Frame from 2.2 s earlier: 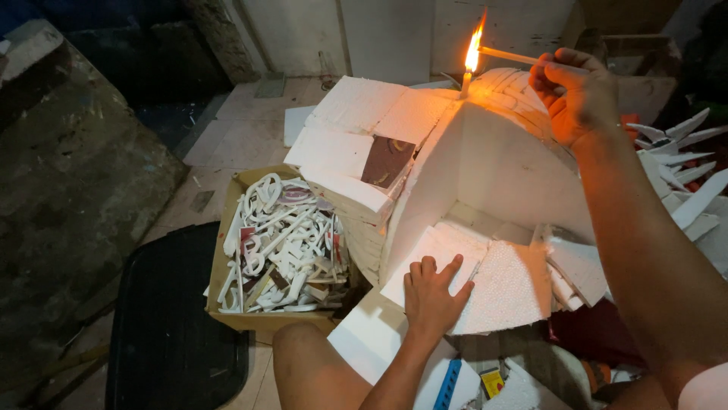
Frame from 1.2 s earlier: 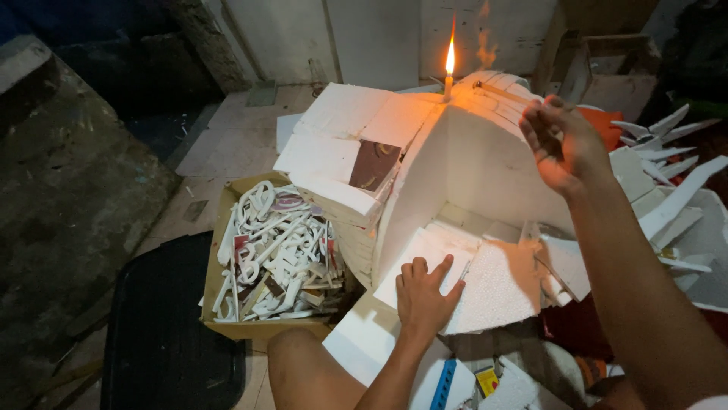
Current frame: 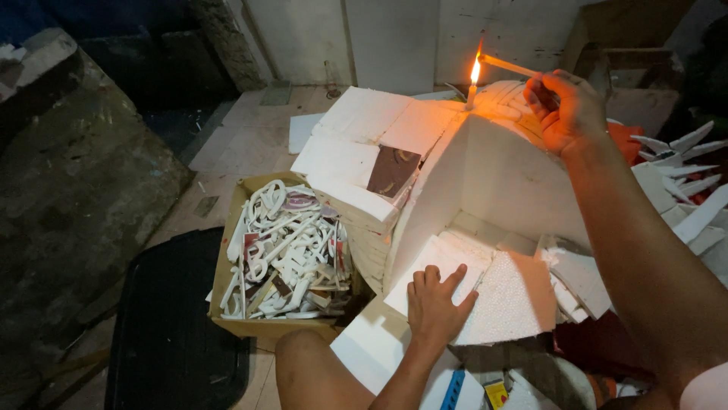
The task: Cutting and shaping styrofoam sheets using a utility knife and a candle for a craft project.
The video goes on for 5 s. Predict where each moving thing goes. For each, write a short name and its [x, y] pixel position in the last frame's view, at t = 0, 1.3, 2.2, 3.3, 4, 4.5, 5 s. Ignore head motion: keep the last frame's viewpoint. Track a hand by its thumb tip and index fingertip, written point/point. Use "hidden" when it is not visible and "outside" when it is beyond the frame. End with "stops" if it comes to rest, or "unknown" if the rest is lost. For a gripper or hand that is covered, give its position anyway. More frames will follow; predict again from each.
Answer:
thin glue stick: [519, 69] [513, 227] [516, 231] [597, 260] outside [717, 367] [646, 342]
left hand: [475, 293]/[462, 266] [457, 262]/[456, 235] [469, 258]/[464, 239] [499, 290]/[461, 255] [573, 369]/[562, 321] outside [448, 376]/[426, 383]
right hand: [551, 77]/[556, 74] [533, 218]/[539, 217] [525, 223]/[528, 224] [641, 263]/[646, 263] outside outside outside

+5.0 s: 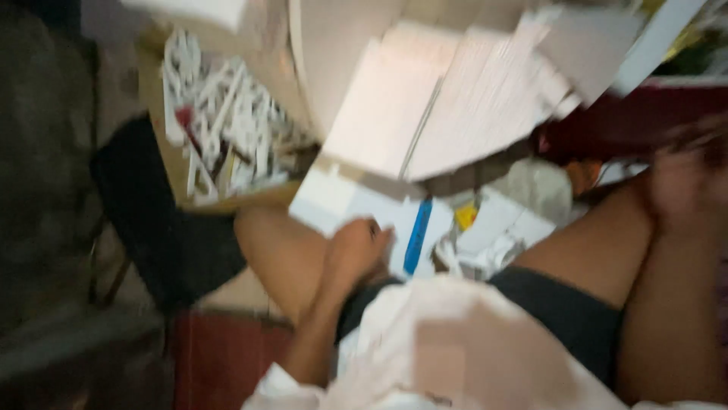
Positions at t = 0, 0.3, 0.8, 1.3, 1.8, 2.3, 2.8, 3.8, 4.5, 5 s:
thin glue stick: [582, 129] [538, 130] [466, 170] [560, 130] [582, 141] [589, 136] [601, 72] [559, 86] [554, 85] [546, 92]
left hand: [388, 236]/[371, 247] [407, 253]/[391, 267] [401, 245]/[394, 257] [394, 186]/[376, 176] [395, 164]/[369, 119] [441, 139]/[416, 105] [479, 88]/[479, 68] [483, 77]/[482, 59] stops
right hand: outside/[726, 115] [534, 165]/[527, 155] [460, 201]/[463, 189] [558, 164]/[565, 151] [576, 172]/[582, 163] [588, 165]/[579, 156] [629, 100]/[615, 97] [575, 92]/[565, 88] [562, 92]/[554, 85] [552, 102]/[543, 99]

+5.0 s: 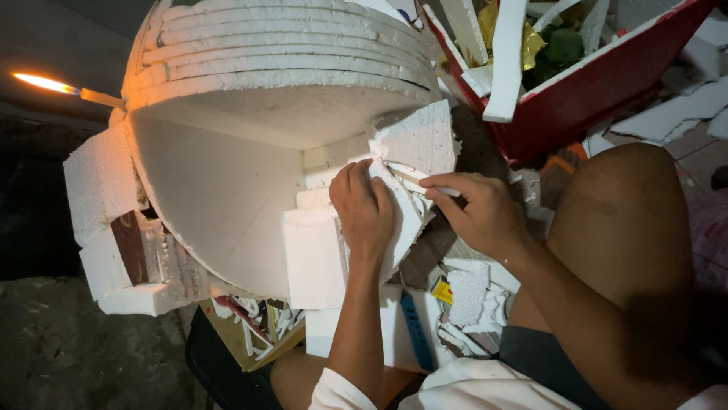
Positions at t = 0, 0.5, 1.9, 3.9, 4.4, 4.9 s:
thin glue stick: [423, 182] [431, 183] [567, 123] hidden hidden [460, 210]
left hand: [377, 179]/[373, 162] [378, 177]/[373, 162] [398, 206]/[385, 173] outside outside outside
right hand: [431, 189]/[425, 187] [442, 186]/[433, 187] [623, 132]/[608, 122] [659, 101]/[651, 96] [607, 168]/[592, 140] [523, 217]/[519, 215]

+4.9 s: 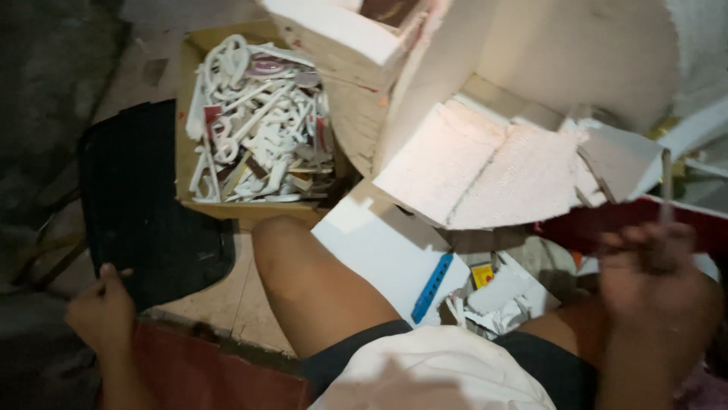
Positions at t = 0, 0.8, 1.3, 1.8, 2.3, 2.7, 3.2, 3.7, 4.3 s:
thin glue stick: [667, 191] [430, 138] [395, 129] [406, 136] [398, 128] stops
left hand: [105, 270]/[116, 279] [162, 298]/[165, 293] [183, 302]/[186, 299] [191, 299]/[195, 297] [191, 299]/[196, 296] [268, 281]/[284, 256] [371, 258]/[449, 219] [413, 262]/[471, 230] [455, 265]/[480, 251]
right hand: [670, 235]/[673, 231] [427, 164]/[430, 154] [403, 161]/[406, 151] [408, 162]/[412, 155] [406, 163]/[412, 148] [423, 217]/[428, 201] [439, 250]/[451, 229] [471, 253]/[474, 248] [567, 248]/[572, 245]

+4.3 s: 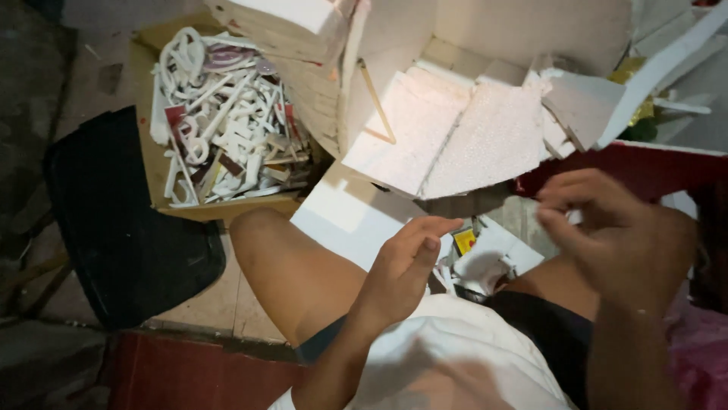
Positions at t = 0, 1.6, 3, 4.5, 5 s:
blue utility knife: [379, 278] [379, 278] [449, 276] [650, 235] hidden
large white styrofoam sheet: [358, 222] [358, 222] [358, 222] [469, 233] [531, 247]
left hand: [433, 236]/[460, 222] [122, 262]/[137, 255] [415, 284]/[413, 273] [335, 226]/[344, 208] [430, 240]/[440, 239]

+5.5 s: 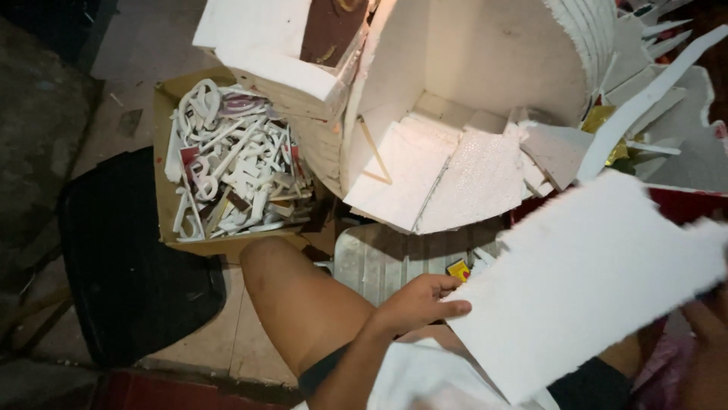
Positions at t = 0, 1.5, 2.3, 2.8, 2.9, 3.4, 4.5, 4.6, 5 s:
blue utility knife: hidden [607, 275] [574, 270] [582, 258] [582, 259] [563, 275] [616, 307] [620, 317] hidden
large white styrofoam sheet: [580, 285] [574, 265] [592, 261] [610, 240] [613, 225] [599, 168] [604, 198] [603, 208] [513, 294]
left hand: [462, 310]/[469, 292] [486, 259]/[489, 253] [518, 245]/[516, 241] [516, 204]/[517, 207] [510, 192]/[512, 200] [489, 131]/[481, 160] [453, 175]/[456, 177] [448, 190]/[441, 189] [288, 241]/[291, 229]
right hand: [667, 289]/[701, 230] [603, 299]/[607, 250] [576, 291]/[572, 275] [579, 284]/[583, 274] [579, 288]/[581, 282] [560, 298]/[558, 281] [660, 261]/[652, 251] [646, 275]/[655, 282] [537, 338]/[544, 305]

